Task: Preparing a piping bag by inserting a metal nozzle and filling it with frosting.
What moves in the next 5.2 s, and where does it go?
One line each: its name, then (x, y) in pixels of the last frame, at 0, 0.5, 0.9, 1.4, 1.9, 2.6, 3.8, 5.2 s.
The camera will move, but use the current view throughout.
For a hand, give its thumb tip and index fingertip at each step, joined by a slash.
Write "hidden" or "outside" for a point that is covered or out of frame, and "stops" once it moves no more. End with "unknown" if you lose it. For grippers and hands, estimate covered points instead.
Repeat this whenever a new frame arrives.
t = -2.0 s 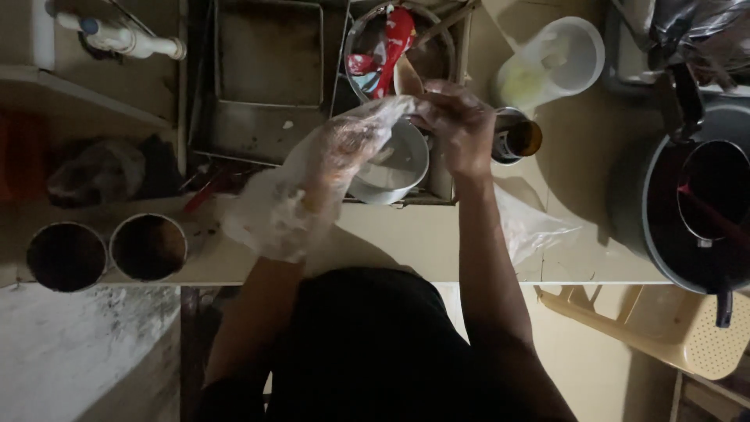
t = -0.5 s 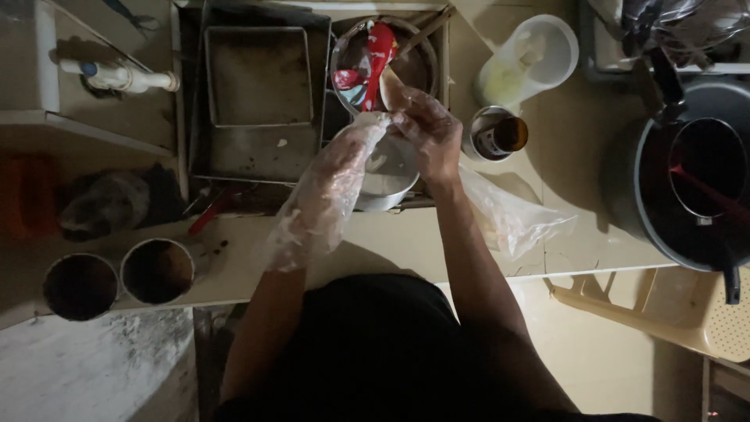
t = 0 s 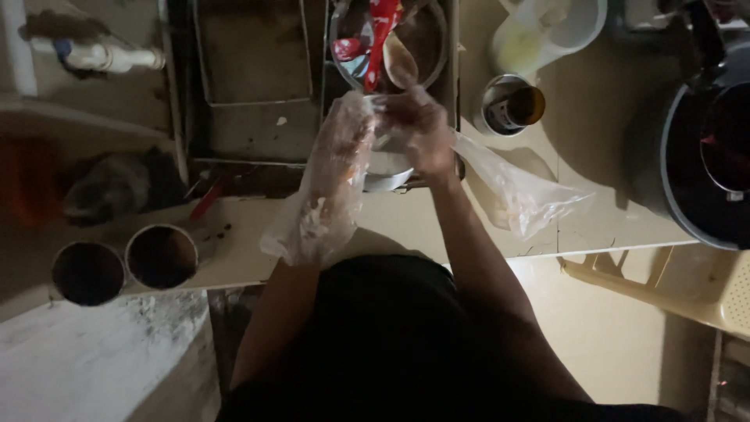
clear plastic piping bag with frosting smears: (328, 182) (318, 191) (333, 176) (321, 171) (318, 186) (323, 198) (326, 201) (313, 196)
left hand: (360, 133)/(366, 112) (360, 150)/(366, 129) (359, 147)/(364, 143) (343, 140)/(341, 153) (339, 139)/(343, 153) (348, 154)/(366, 162) (355, 162)/(369, 171) (353, 158)/(357, 157)
right hand: (381, 122)/(394, 71) (388, 112)/(395, 81) (397, 106)/(403, 84) (381, 111)/(386, 85) (390, 131)/(386, 91) (381, 151)/(372, 112) (392, 120)/(389, 135) (395, 126)/(386, 120)

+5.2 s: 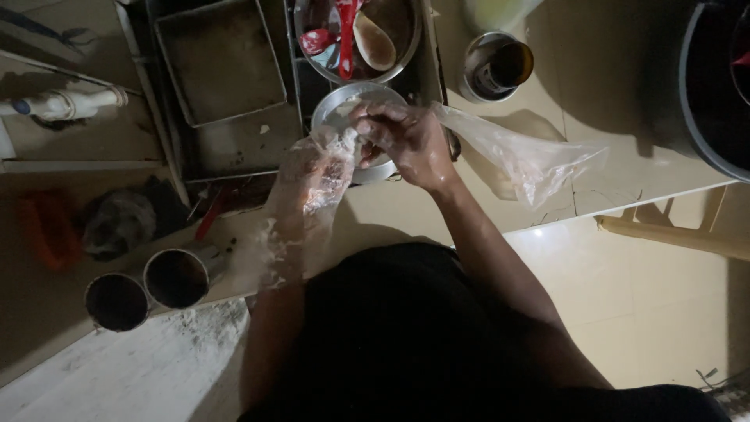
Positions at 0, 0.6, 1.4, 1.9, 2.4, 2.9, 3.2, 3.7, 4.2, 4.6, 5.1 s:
clear plastic piping bag with frosting smears: (299, 205) (276, 192) (292, 190) (291, 176) (295, 174) (287, 174) (280, 180) (276, 190) (273, 187) (278, 192) (279, 203)
small metal piping nozzle: hidden hidden hidden hidden hidden hidden hidden hidden hidden (334, 150) (343, 179)
left hand: (337, 158)/(343, 154) (331, 162)/(333, 158) (332, 130)/(331, 128) (332, 121)/(332, 122) (335, 120)/(334, 111) (322, 129)/(327, 121) (325, 134)/(326, 122) (323, 134)/(321, 120) (326, 146)/(322, 130) (295, 201)/(290, 189) (293, 209)/(287, 196)
right hand: (363, 123)/(355, 118) (364, 113)/(357, 110) (345, 110)/(341, 109) (343, 113)/(336, 81) (348, 108)/(340, 121) (347, 127)/(339, 110) (357, 118)/(358, 107) (356, 127)/(354, 108) (378, 137)/(347, 114) (343, 141)/(331, 115) (327, 171)/(300, 145)

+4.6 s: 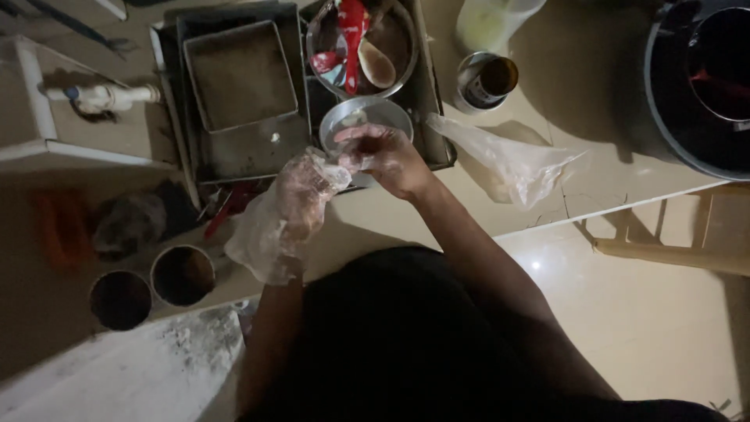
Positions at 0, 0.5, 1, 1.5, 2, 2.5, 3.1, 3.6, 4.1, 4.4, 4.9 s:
clear plastic piping bag with frosting smears: (284, 215) (287, 221) (260, 232) (268, 263) (275, 271) (274, 270) (275, 264) (329, 225) (384, 146) (377, 163) (375, 193)
small metal piping nozzle: (337, 176) (345, 203) (344, 169) (363, 179) (376, 197) (385, 234) (404, 195) (426, 135) (383, 89) (352, 56) (330, 120)
left hand: (300, 224)/(295, 212) (297, 232)/(292, 219) (303, 237)/(297, 224) (307, 235)/(302, 222) (309, 233)/(304, 218) (309, 233)/(306, 217) (310, 231)/(308, 213) (323, 215)/(325, 192) (308, 209)/(308, 184) (265, 177)/(260, 157) (330, 150)/(310, 113)
right hand: (349, 161)/(338, 139) (335, 184)/(311, 163) (363, 173)/(353, 139) (362, 182)/(358, 157) (382, 191)/(375, 172) (385, 227)/(373, 193) (394, 202)/(393, 157) (400, 172)/(390, 132) (418, 57)/(405, 48) (354, 70)/(359, 90) (352, 109)/(343, 122)

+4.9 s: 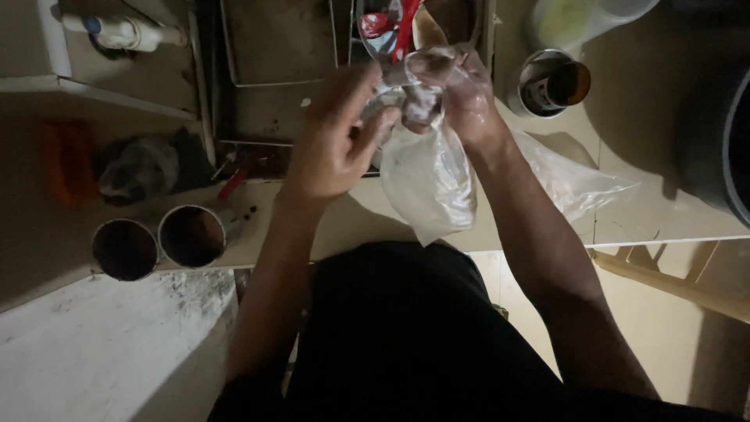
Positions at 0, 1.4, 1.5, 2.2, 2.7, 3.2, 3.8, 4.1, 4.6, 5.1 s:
clear plastic piping bag with frosting smears: (428, 170) (409, 192) (412, 202) (443, 223) (429, 153) (471, 149) (475, 220) (416, 131) (406, 114) (405, 116)
small metal piping nozzle: (396, 76) (404, 96) (417, 107) (461, 171) (491, 207) (481, 225) (448, 191) (327, 50) hidden hidden
left hand: (392, 112)/(378, 63) (425, 106)/(398, 80) (436, 117)/(408, 86) (451, 195)/(428, 154) (483, 229)/(461, 188) (481, 262)/(458, 210) (463, 203)/(450, 156) (348, 74)/(342, 46) (346, 73)/(347, 67) (413, 138)/(379, 63)
right hand: (425, 67)/(411, 81) (426, 75)/(419, 70) (436, 81)/(429, 80) (517, 160)/(536, 121) (572, 183)/(528, 168) (518, 223)/(508, 202) (502, 197)/(498, 171) (487, 112)/(472, 61) (434, 105)/(426, 47) (415, 102)/(418, 71)

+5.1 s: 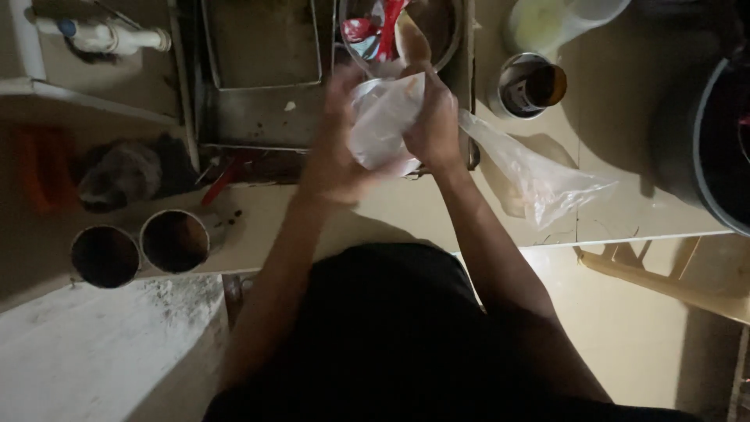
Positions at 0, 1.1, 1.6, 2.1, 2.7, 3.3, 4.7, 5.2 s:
clear plastic piping bag with frosting smears: (384, 121) (367, 107) (345, 99) (349, 63) (416, 101) (348, 97) (349, 76) (357, 85)
left hand: (392, 142)/(356, 68) (348, 122)/(339, 109) (328, 97)/(328, 82) (317, 32)/(343, 40) (393, 115)/(397, 102) (341, 104)/(338, 80) (334, 87)/(336, 79) (345, 94)/(326, 67)
right hand: (395, 106)/(397, 76) (392, 90)/(381, 84) (350, 113)/(358, 93) (373, 52)/(372, 54) (410, 117)/(392, 81) (363, 110)/(360, 87) (376, 95)/(365, 77) (374, 109)/(362, 91)

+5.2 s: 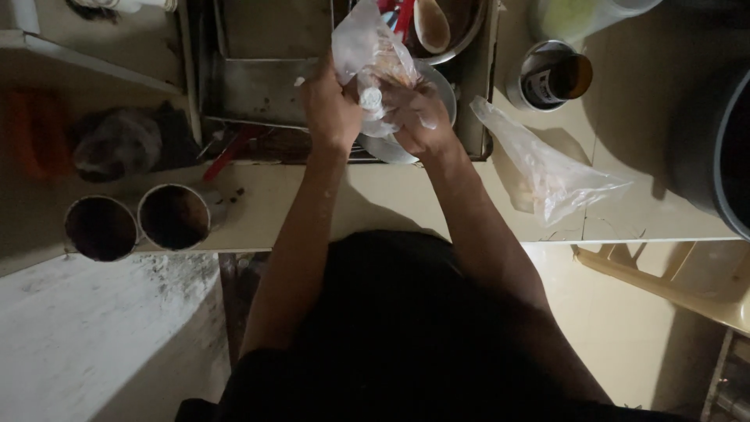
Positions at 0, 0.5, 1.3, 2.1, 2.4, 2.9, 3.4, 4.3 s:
clear plastic piping bag with frosting smears: (375, 64) (381, 96) (379, 96) (346, 67) (340, 85) (340, 102) (345, 101) (258, 143)
small metal piping nozzle: (370, 98) (364, 115) (394, 121) (361, 118) (349, 113) (373, 112) (474, 114) (470, 104)
left hand: (362, 74)/(344, 43) (375, 90)/(366, 81) (367, 88)/(360, 70) (389, 107)/(366, 106) (366, 108)/(365, 104) (371, 107)/(363, 100) (334, 85)/(334, 74) (226, 147)/(243, 136)
right hand: (392, 92)/(380, 71) (411, 116)/(381, 87) (404, 119)/(379, 89) (395, 92)/(396, 71) (394, 117)/(392, 96) (370, 127)/(376, 114) (478, 131)/(499, 113) (447, 104)/(452, 90)

